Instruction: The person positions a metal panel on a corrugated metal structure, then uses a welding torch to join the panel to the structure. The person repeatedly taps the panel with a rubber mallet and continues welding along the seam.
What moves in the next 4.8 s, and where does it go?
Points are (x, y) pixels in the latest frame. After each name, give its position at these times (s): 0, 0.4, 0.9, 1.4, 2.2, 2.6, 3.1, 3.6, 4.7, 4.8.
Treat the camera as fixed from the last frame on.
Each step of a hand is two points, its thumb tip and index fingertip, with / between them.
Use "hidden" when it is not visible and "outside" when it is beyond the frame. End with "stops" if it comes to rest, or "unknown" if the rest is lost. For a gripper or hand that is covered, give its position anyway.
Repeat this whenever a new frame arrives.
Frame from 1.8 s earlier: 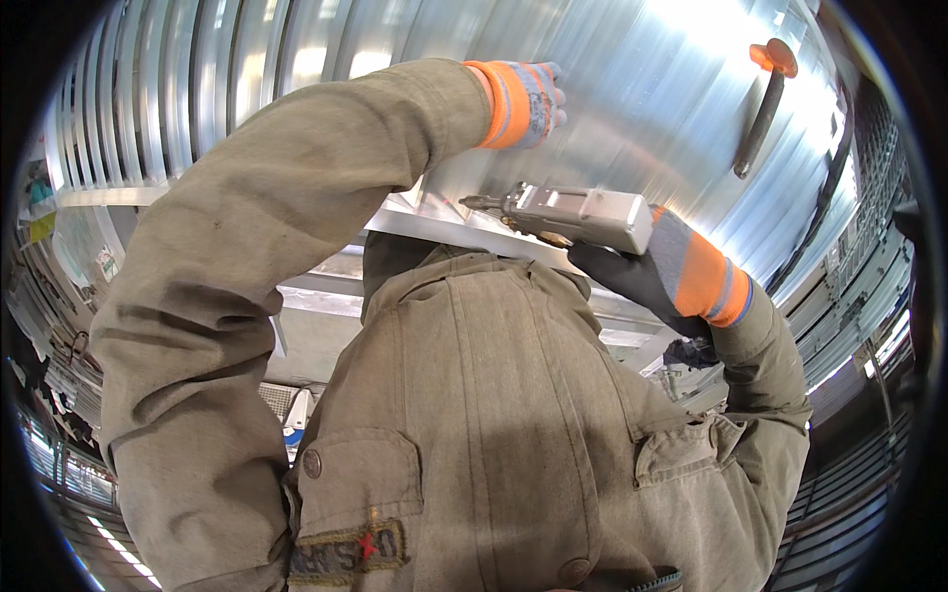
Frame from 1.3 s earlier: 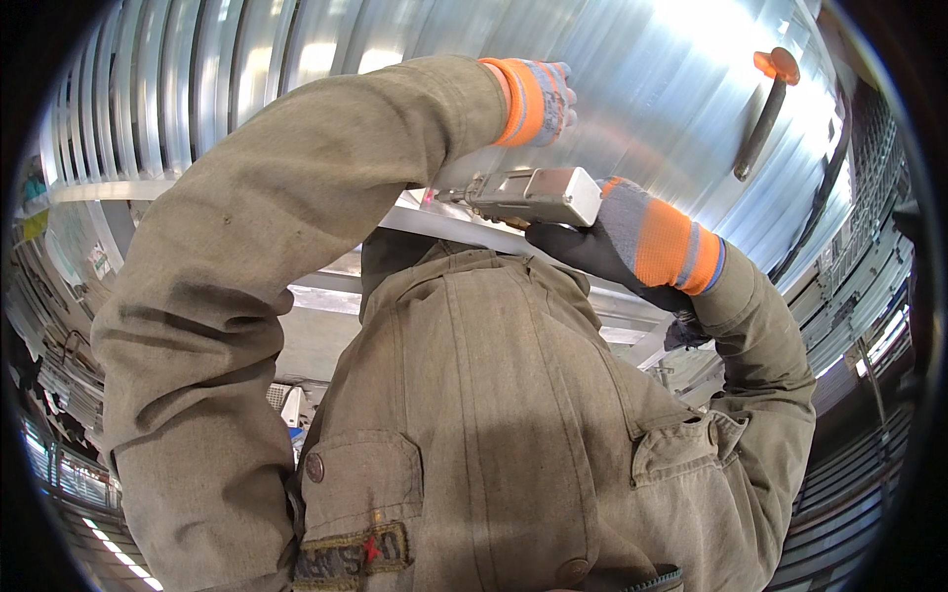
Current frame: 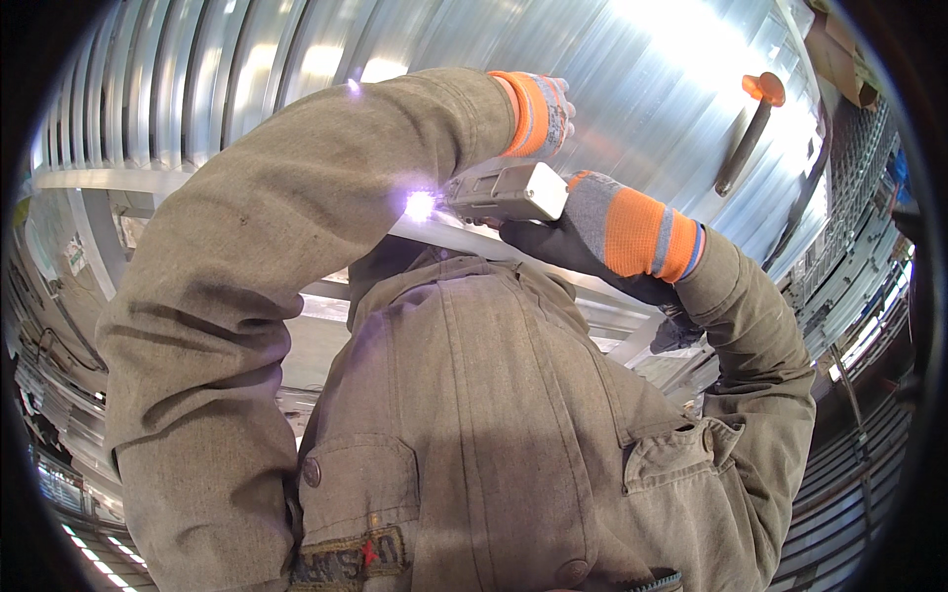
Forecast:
silver handheld welding torch: (507, 197) (516, 200) (529, 207) (544, 214) (567, 224) (630, 232) (641, 239) (644, 238) (575, 221) (571, 222)
left hand: (502, 141)/(521, 135) (507, 136)/(520, 137) (510, 136)/(517, 133) (505, 136)/(517, 133) (510, 132)/(520, 130) (548, 140)/(556, 144) (553, 144)/(557, 146) stops
right hand: (505, 234)/(496, 209) (520, 236)/(486, 214) (537, 243)/(495, 219) (549, 251)/(517, 226) (568, 259)/(543, 230) (623, 268)/(606, 238) (635, 272)/(618, 241) (641, 270)/(622, 245) (578, 254)/(561, 235) (576, 255)/(560, 236)

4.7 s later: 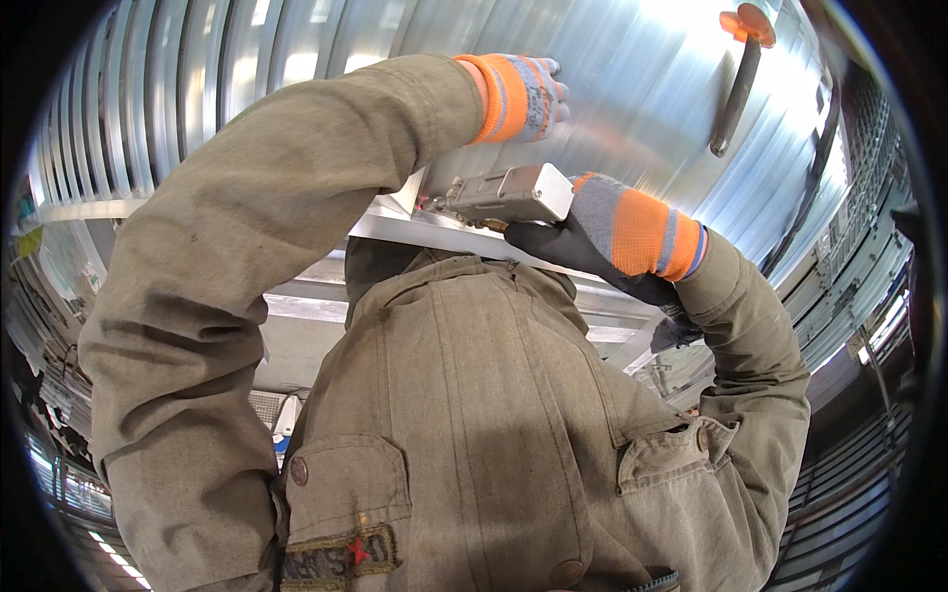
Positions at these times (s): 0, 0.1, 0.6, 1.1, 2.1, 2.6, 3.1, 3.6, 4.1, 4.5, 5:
silver handheld welding torch: (512, 197) (509, 199) (496, 197) (502, 197) (528, 212) (540, 217) (559, 222) (647, 236) (662, 251) (770, 247) (750, 160)
left hand: (507, 119)/(522, 118) (502, 119)/(522, 118) (510, 116)/(521, 116) (496, 119)/(524, 115) (509, 116)/(519, 114) (505, 112)/(520, 112) (502, 112)/(523, 114) (540, 123)/(550, 128) (548, 127)/(555, 128) (545, 128)/(548, 127) (534, 130)/(535, 128)
right hand: (514, 235)/(503, 216) (512, 237)/(503, 217) (502, 238)/(480, 210) (516, 236)/(499, 214) (531, 250)/(501, 223) (542, 250)/(507, 225) (562, 264)/(542, 231) (631, 271)/(622, 248) (655, 287)/(640, 257) (729, 269)/(748, 245) (722, 166)/(748, 170)

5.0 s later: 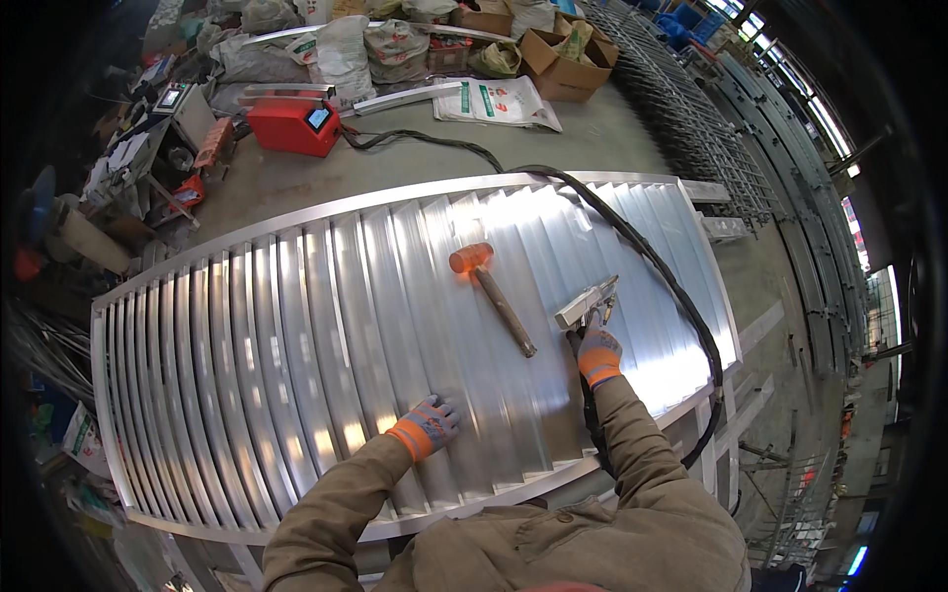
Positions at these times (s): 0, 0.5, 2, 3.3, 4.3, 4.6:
orange rubber mallet: (490, 290) (487, 287) (499, 494) (522, 476) (551, 416) (547, 366)
left hand: (443, 434)/(446, 431) (442, 431)/(446, 430) (419, 442)/(450, 424) (424, 436)/(446, 427) (477, 415)/(478, 414) (455, 417)/(474, 411)
right hand: (575, 335)/(595, 311) (516, 315)/(534, 297) (514, 510)/(517, 484) (533, 495)/(533, 476) (562, 440)/(567, 419) (548, 383)/(560, 359)

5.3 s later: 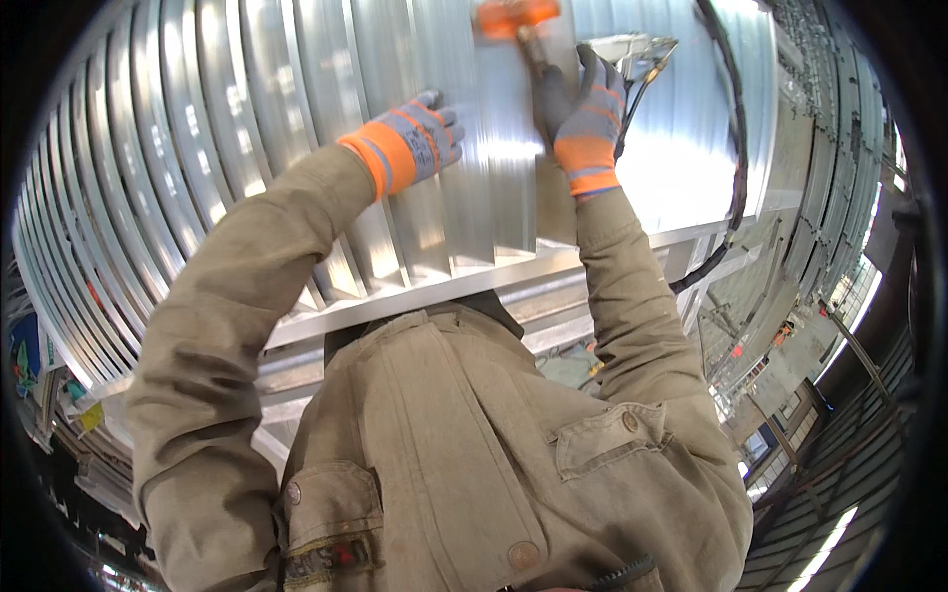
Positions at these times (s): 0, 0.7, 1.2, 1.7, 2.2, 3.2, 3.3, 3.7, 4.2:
silver handheld welding torch: (625, 52) (658, 55) (583, 224) (386, 270) (380, 262) (378, 256) (386, 251) (380, 256) (371, 266)
left hand: (431, 149)/(442, 147) (417, 142)/(435, 140) (419, 143)/(439, 138) (434, 140)/(451, 136) (426, 155)/(464, 129) (428, 149)/(457, 132) stops
right hand: (552, 70)/(584, 48) (627, 83)/(655, 74) (614, 267)/(588, 222) (446, 278)/(424, 254) (434, 274)/(419, 258) (430, 274)/(414, 253) (439, 270)/(425, 249) (433, 273)/(418, 253) (432, 274)/(408, 263)

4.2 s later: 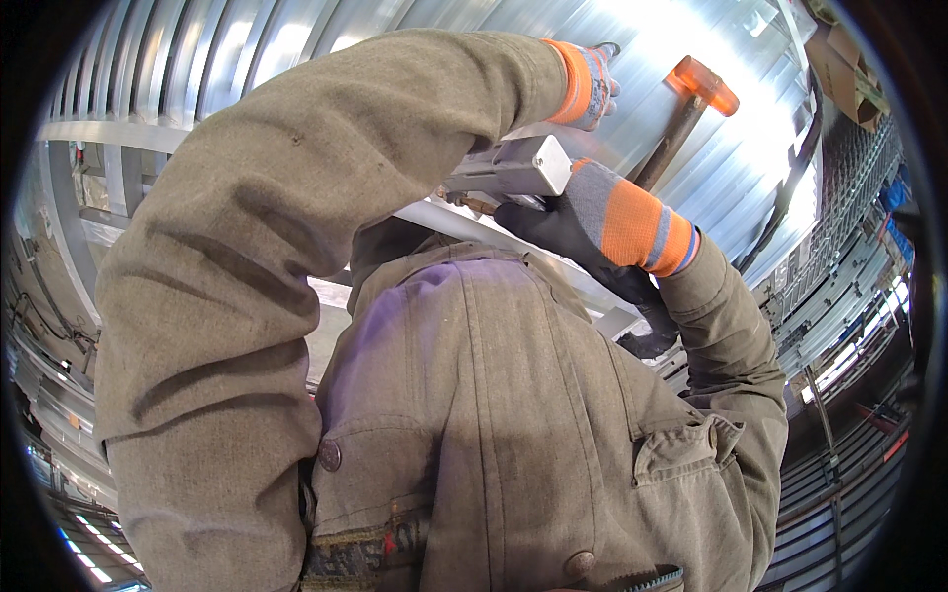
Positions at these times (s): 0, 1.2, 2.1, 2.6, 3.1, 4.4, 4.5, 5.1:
silver handheld welding torch: (511, 169) (534, 186) (550, 194) (538, 194) (536, 193) (558, 206) (562, 207) (573, 220)
left hand: (546, 103)/(566, 110) (546, 102)/(560, 108) (549, 101)/(561, 108) (523, 105)/(570, 110) (540, 98)/(557, 105) (528, 96)/(567, 110) (530, 96)/(567, 110) (541, 100)/(563, 105)
right hand: (505, 213)/(477, 185) (528, 236)/(509, 199) (549, 235)/(532, 205) (539, 239)/(525, 206) (539, 231)/(512, 202) (562, 251)/(547, 222) (564, 254)/(547, 222) (571, 260)/(552, 225)

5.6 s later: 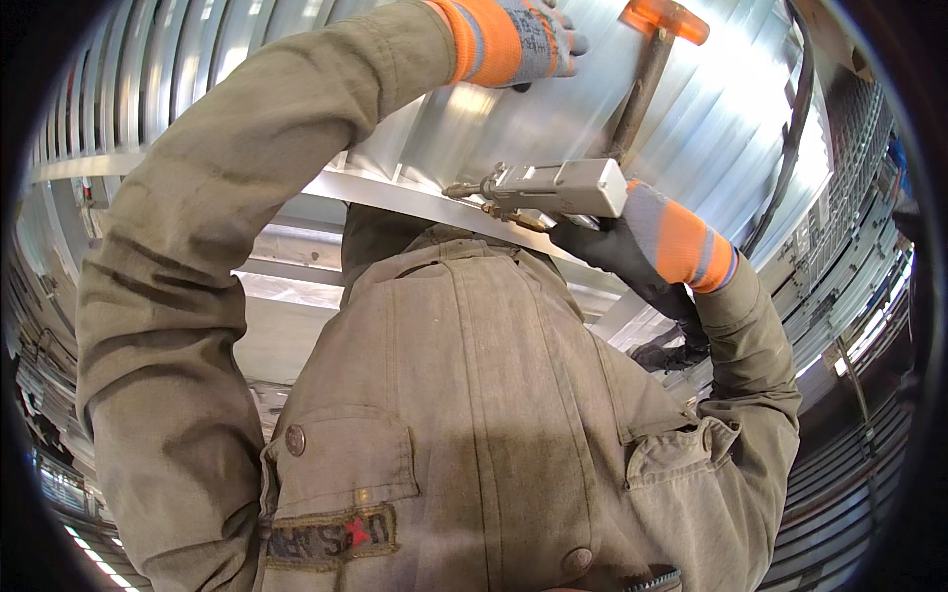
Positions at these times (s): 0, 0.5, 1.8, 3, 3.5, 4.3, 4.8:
silver handheld welding torch: (560, 189) (609, 194) (571, 188) (553, 184) (559, 187) (574, 196) (580, 201)
left hand: (531, 68)/(541, 67) (523, 91)/(533, 98) (530, 96)/(553, 100) (541, 100)/(565, 99) (547, 97)/(573, 95) (541, 95)/(558, 95) (533, 98)/(554, 95)
right hand: (560, 233)/(526, 195) (601, 236)/(592, 207) (571, 229)/(551, 200) (551, 222)/(531, 197) (556, 226)/(526, 195) (564, 238)/(540, 201) (577, 240)/(555, 207)

